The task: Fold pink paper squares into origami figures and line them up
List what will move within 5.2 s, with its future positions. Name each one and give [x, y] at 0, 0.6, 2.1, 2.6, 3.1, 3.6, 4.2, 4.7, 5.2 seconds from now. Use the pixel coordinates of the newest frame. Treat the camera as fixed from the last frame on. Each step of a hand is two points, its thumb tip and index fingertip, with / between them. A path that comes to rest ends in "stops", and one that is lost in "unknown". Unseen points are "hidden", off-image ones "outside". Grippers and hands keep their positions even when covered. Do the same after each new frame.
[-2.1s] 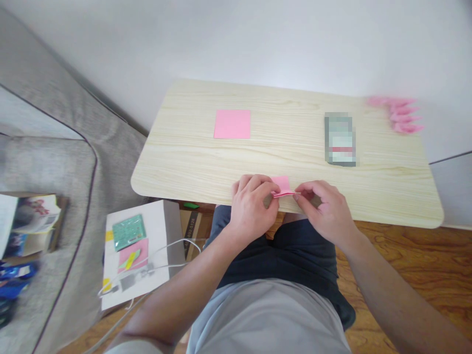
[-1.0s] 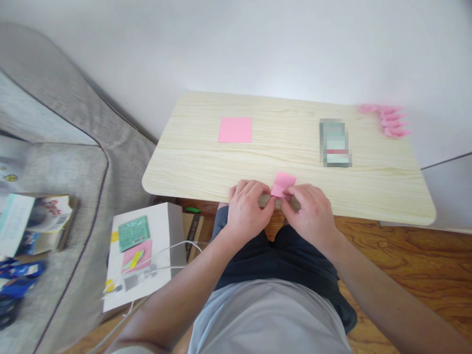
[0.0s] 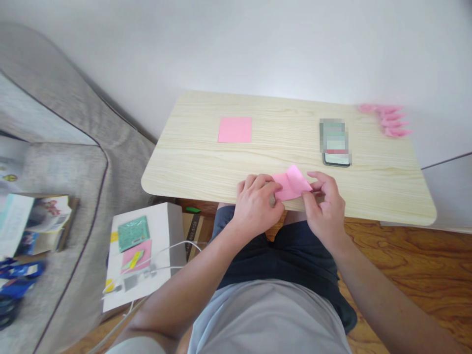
creased pink origami paper: [291, 184] [291, 184] [291, 185] [291, 185] [291, 185] [294, 186] [294, 188] [292, 193] [295, 194]
right hand: [309, 191]/[309, 174] [307, 196]/[304, 187] [307, 200]/[305, 200] [307, 198]/[307, 192] [306, 198]/[306, 192] [304, 202]/[305, 192] [302, 208]/[303, 200] [299, 218]/[292, 214] [314, 203]/[308, 195]

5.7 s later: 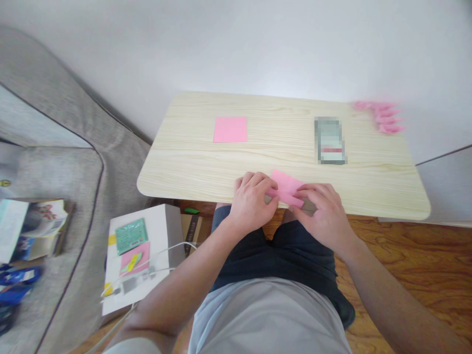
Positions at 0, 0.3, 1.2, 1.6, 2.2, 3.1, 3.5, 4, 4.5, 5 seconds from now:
left hand: [276, 197]/[278, 191] [275, 195]/[276, 195] [274, 189]/[278, 184] [277, 192]/[279, 188] [269, 196]/[277, 183] [280, 206]/[282, 202] [281, 204]/[280, 201] [282, 200]/[283, 198] [284, 189]/[286, 176] [282, 191]/[282, 176]
right hand: [295, 206]/[296, 198] [300, 199]/[297, 199] [295, 203]/[294, 196] [292, 213]/[286, 212] [283, 190]/[285, 175] [295, 204]/[290, 201] [291, 205]/[290, 201] [290, 202]/[291, 199] [296, 191]/[299, 179] [291, 193]/[293, 185]

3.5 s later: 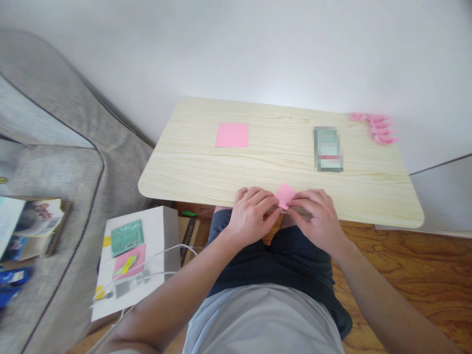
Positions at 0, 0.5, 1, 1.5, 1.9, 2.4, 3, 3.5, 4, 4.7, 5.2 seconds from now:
creased pink origami paper: [285, 197] [285, 195] [287, 194] [284, 192] [283, 193] [281, 202] [282, 201] [282, 200] [287, 200] [288, 195] [288, 183]
left hand: [280, 208]/[279, 206] [281, 204]/[282, 203] [283, 194]/[285, 182] [281, 196]/[282, 181] [272, 200]/[279, 193] [273, 206]/[286, 195] [271, 203]/[284, 194] [272, 200]/[282, 193] [278, 197]/[284, 192] [282, 185]/[282, 179] [286, 199]/[281, 190]
right hand: [290, 210]/[288, 206] [289, 207]/[289, 204] [295, 196]/[298, 185] [290, 198]/[292, 191] [293, 203]/[289, 198] [296, 201]/[289, 201] [299, 200]/[291, 198] [299, 200]/[289, 200] [302, 200]/[291, 199] [299, 194]/[297, 181] [297, 187]/[298, 181]

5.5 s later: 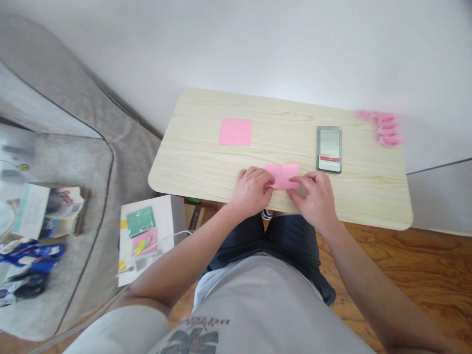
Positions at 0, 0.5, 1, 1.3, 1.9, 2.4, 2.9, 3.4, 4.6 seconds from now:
right hand: [292, 189]/[292, 180] [288, 193]/[286, 190] [290, 187]/[293, 190] [289, 187]/[294, 189] [287, 187]/[294, 189] [288, 187]/[294, 190] [288, 188]/[294, 190] [289, 188]/[294, 189] [299, 193]/[298, 179]

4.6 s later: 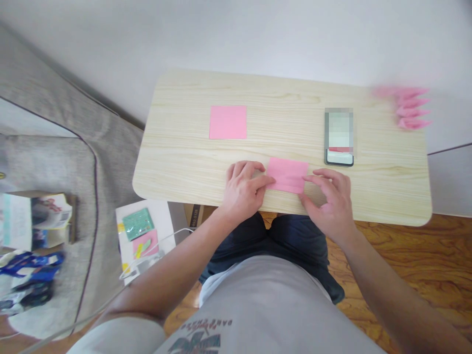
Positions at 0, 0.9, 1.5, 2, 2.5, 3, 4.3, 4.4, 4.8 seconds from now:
creased pink origami paper: [287, 175] [286, 200] [287, 197] [288, 191] [286, 189] [283, 190] [281, 194] stops
left hand: [266, 183]/[274, 182] [275, 218]/[284, 215] [270, 210]/[276, 201] [273, 198]/[272, 198] [276, 204]/[280, 194] [271, 215]/[280, 203] [257, 215]/[271, 206] stops
right hand: [306, 193]/[305, 177] [291, 221]/[286, 202] [298, 212]/[292, 209] [297, 195]/[298, 181] [293, 190]/[298, 172] [287, 204]/[289, 194] [290, 212]/[299, 180] [286, 217]/[294, 186] [286, 225]/[275, 206]

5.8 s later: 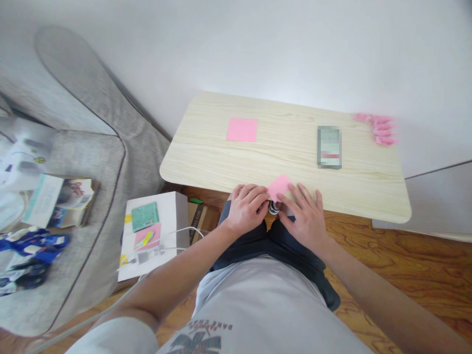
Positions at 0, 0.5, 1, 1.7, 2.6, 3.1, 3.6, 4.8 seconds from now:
left hand: [267, 203]/[271, 198] [273, 195]/[273, 194] [280, 190]/[282, 183] [274, 187]/[272, 181] [278, 182]/[277, 175] [279, 181]/[280, 179] [280, 183]/[279, 181] [283, 185]/[278, 178]
right hand: [284, 211]/[278, 196] [287, 197]/[286, 197] [288, 192]/[285, 189] [285, 187]/[289, 189] [285, 184]/[288, 188] [283, 183]/[288, 188] [288, 183]/[293, 178] [290, 182]/[290, 181]

